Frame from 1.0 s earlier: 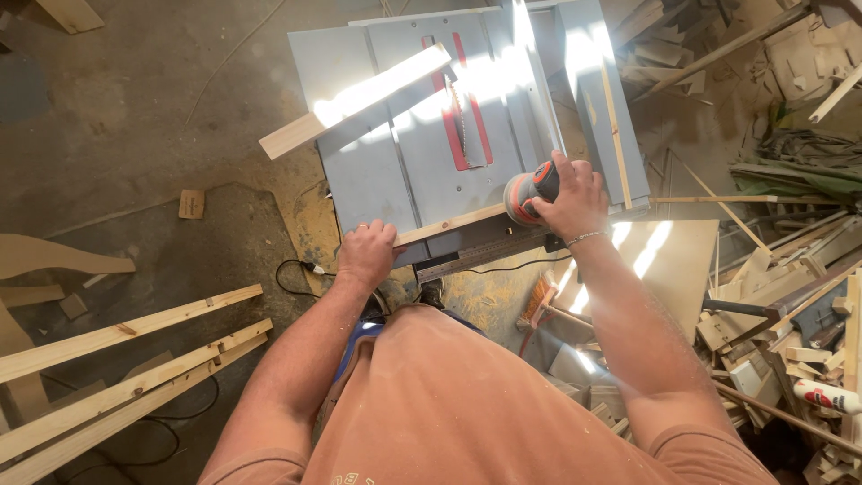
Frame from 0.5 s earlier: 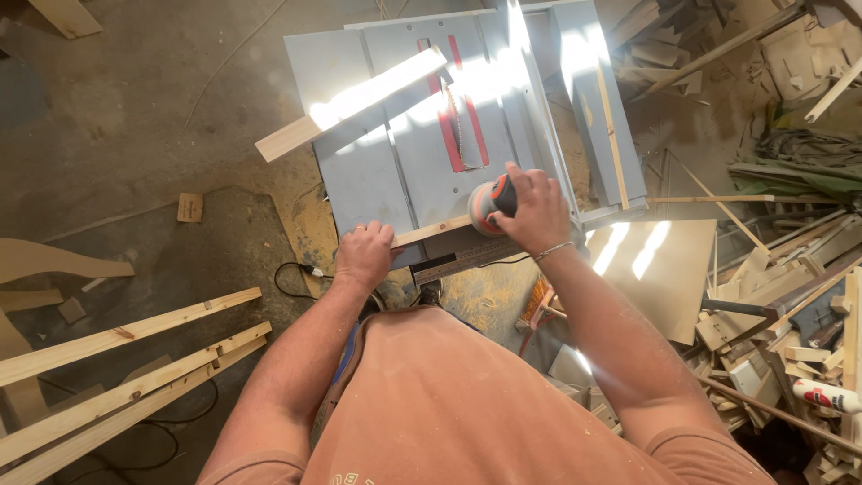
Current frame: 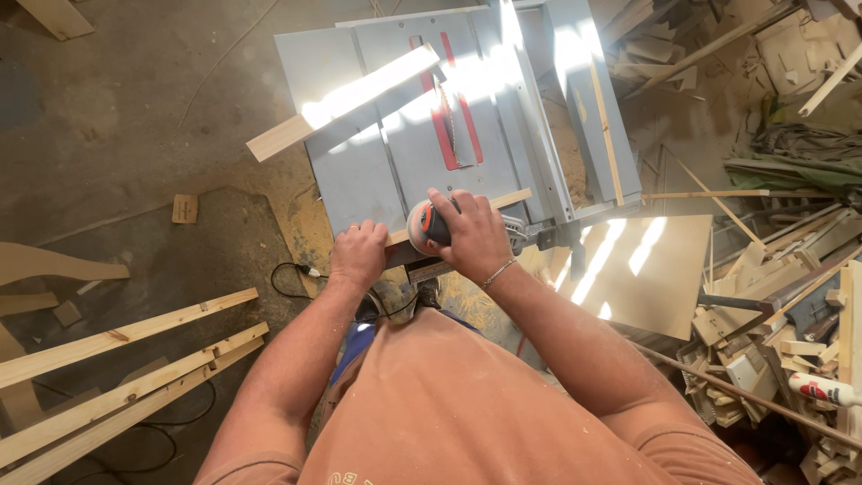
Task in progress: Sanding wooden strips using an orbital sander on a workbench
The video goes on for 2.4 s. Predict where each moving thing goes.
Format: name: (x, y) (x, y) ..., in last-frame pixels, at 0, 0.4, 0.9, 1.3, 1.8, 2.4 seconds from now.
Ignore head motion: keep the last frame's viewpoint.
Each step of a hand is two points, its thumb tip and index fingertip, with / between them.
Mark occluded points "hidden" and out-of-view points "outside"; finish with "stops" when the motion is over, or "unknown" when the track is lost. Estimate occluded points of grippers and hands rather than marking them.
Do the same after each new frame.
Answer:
orange and grey orbital sander: (432, 226) (460, 215) (522, 191) (526, 189) (512, 195) (439, 220)
left hand: (384, 245)/(377, 242) (385, 245)/(378, 244) (398, 254)/(378, 245) (398, 255)/(380, 246) (400, 256)/(380, 246) (386, 246)/(379, 245)
right hand: (434, 247)/(433, 193) (466, 232)/(469, 180) (525, 198)/(544, 149) (529, 195)/(550, 148) (516, 204)/(532, 154) (443, 238)/(441, 186)

